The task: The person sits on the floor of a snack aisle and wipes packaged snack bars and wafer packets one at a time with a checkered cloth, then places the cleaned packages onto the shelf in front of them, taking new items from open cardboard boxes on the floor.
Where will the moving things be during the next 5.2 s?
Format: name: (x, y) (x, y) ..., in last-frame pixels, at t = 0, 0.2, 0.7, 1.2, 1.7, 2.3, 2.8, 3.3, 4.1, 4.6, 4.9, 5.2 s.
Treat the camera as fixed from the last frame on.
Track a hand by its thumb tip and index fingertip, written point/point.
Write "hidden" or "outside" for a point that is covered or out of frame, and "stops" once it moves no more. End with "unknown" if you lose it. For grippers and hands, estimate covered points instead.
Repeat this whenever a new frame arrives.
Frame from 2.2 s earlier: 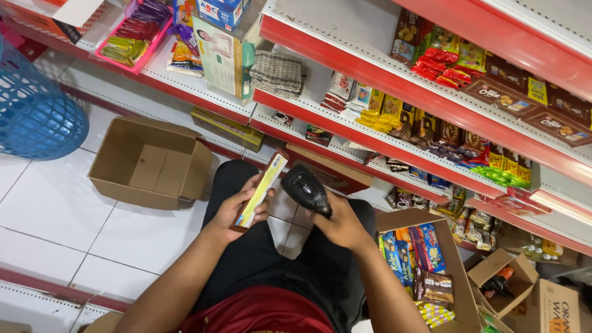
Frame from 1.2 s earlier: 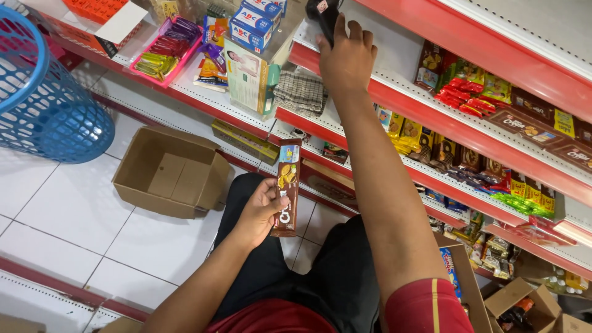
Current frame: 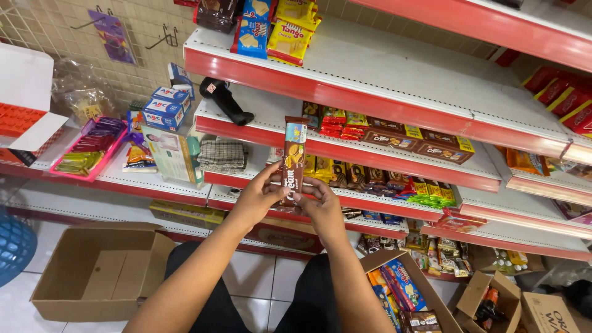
brown Cream biscuit packet: (294, 164) (294, 171) (293, 212) (298, 165) (307, 131) (303, 109) (309, 114) stops
left hand: (289, 191)/(282, 161) (285, 196)/(284, 168) (275, 208)/(291, 198) (312, 197)/(309, 177) (309, 155)/(303, 136) (313, 111)/(305, 97) (312, 111)/(308, 104) (312, 118)/(307, 110) (316, 123)/(309, 106) (320, 119)/(309, 113) (318, 116)/(310, 101) (316, 118)/(302, 96)
right hand: (298, 194)/(302, 180) (316, 181)/(326, 163) (318, 197)/(319, 174) (310, 206)/(314, 180) (320, 211)/(327, 195) (307, 250)/(312, 242) (326, 210)/(333, 200) (336, 168)/(356, 143) stops

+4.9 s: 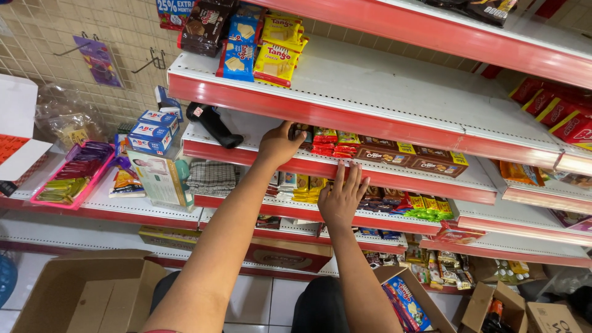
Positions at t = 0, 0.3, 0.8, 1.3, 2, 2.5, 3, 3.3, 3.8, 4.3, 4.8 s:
left hand: (306, 134)/(297, 119) (304, 135)/(289, 114) (306, 134)/(290, 114) (306, 138)/(289, 115) (302, 132)/(295, 119) (297, 128)/(291, 114) (298, 132)/(292, 118) (294, 124)/(290, 117) (293, 179)/(282, 151) (285, 195)/(281, 163) (354, 302)/(356, 285)
right hand: (330, 186)/(343, 162) (331, 186)/(344, 162) (332, 186)/(345, 162) (331, 187)/(345, 163) (327, 186)/(345, 164) (328, 186)/(345, 164) (328, 186)/(345, 162) (328, 185)/(344, 161) (325, 190)/(339, 164) (354, 292)/(364, 278) outside

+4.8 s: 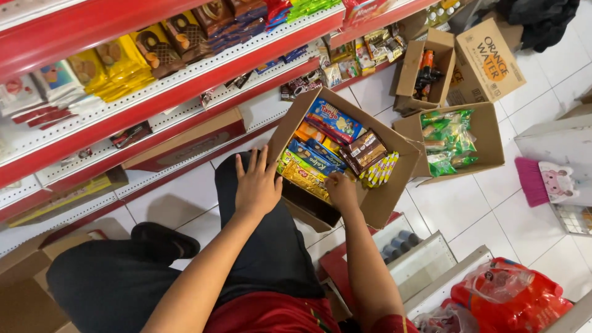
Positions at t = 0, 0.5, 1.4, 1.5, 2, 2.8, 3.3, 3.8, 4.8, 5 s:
brown Cream biscuit packet: hidden hidden hidden hidden hidden (286, 163) (219, 205) (156, 255) (91, 258) (85, 259)
checkered cloth: outside outside outside outside outside outside outside outside outside (11, 157)
blue wafer packet: (314, 158) (306, 153) (332, 162) (331, 161) (330, 161) (321, 168) (314, 174) stops
left hand: (283, 176)/(279, 157) (277, 167)/(276, 164) (276, 163)/(275, 162) (275, 163)/(274, 163) (277, 163)/(275, 163) (295, 193)/(274, 153) (227, 233)/(214, 204) (151, 247)/(159, 230) (56, 267)/(88, 235) (71, 263)/(72, 230)
right hand: (326, 179)/(330, 176) (314, 173)/(322, 168) (304, 151)/(304, 148) (300, 146)/(301, 143) (294, 146)/(296, 145) (292, 166)/(297, 167) (230, 191)/(233, 180) (136, 220)/(137, 195) (50, 160)/(26, 128) (66, 168)/(47, 150)

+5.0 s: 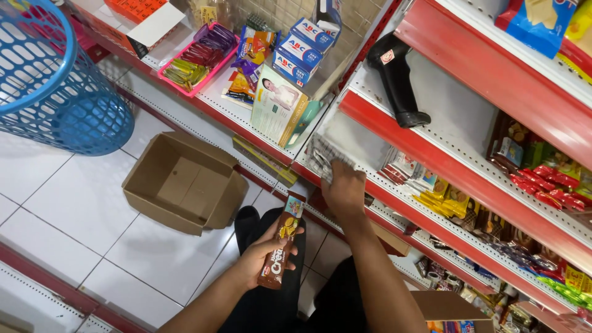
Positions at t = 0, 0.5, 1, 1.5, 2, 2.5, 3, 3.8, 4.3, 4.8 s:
black barcode scanner: (396, 79) (396, 79) (396, 79) (396, 79) (396, 79) (396, 79) (394, 81) (360, 292) (363, 251) (336, 169)
brown Cream biscuit packet: (282, 240) (303, 225) (300, 269) (316, 296) (281, 231) (288, 239) (296, 231) (308, 246) (300, 247) (287, 247)
checkered cloth: (328, 157) (296, 274) (359, 321) (324, 271) (335, 253) (341, 132) (344, 152) stops
left hand: (282, 239)/(291, 214) (273, 240)/(309, 238) (303, 253)/(311, 247) (304, 241)/(331, 249) (282, 221)/(286, 209) (290, 231)/(284, 219) (292, 232)/(291, 214) (308, 251)/(306, 230) (302, 250)/(298, 226) (286, 247)/(284, 224)
right hand: (325, 180)/(333, 165) (304, 297)/(290, 265) (370, 325)/(367, 308) (329, 292)/(313, 264) (345, 261)/(347, 242) (317, 162)/(336, 139) (388, 91)/(435, 60) (369, 306)/(366, 267) (360, 276)/(372, 232) (340, 193)/(346, 162)

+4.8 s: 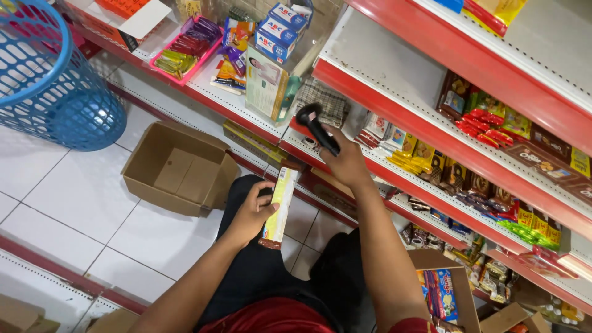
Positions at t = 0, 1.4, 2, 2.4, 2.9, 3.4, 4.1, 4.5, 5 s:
black barcode scanner: (316, 128) (356, 47) stops
brown Cream biscuit packet: (278, 206) (350, 154) (419, 95) (428, 70) (425, 77) stops
left hand: (278, 205)/(275, 187) (350, 155)/(349, 150) (410, 117)/(406, 112) (439, 76)/(434, 63) (437, 81)/(424, 66) (441, 80)/(424, 67) (442, 85)/(429, 66) stops
right hand: (322, 152)/(326, 126) (351, 192)/(346, 176) (420, 165)/(417, 150) (366, 226)/(379, 221) (361, 237)/(368, 236) (358, 239)/(363, 238) stops

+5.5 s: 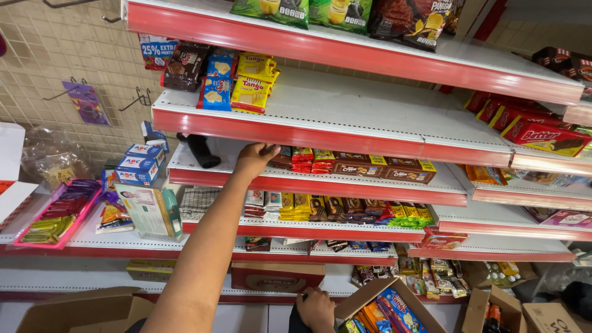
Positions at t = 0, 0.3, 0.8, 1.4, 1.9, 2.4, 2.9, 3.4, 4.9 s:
blue wafer packet: hidden hidden hidden hidden outside outside (376, 329) (369, 325) outside
yellow snack bar: hidden hidden hidden hidden (361, 328) (361, 328) (361, 328) (361, 328) (251, 287)
left hand: (280, 148)/(273, 146) (282, 149)/(274, 145) (279, 147)/(273, 142) (279, 149)/(274, 144) (277, 194)/(270, 180) (344, 316)/(345, 311) (350, 313)/(349, 313) (347, 308)/(344, 308) (254, 294)/(266, 289)
right hand: (299, 296)/(306, 294) (299, 296)/(306, 293) (299, 296)/(306, 293) (300, 295)/(307, 293) (296, 291)/(301, 288) (354, 322)/(350, 320) outside outside (256, 311)/(256, 289)

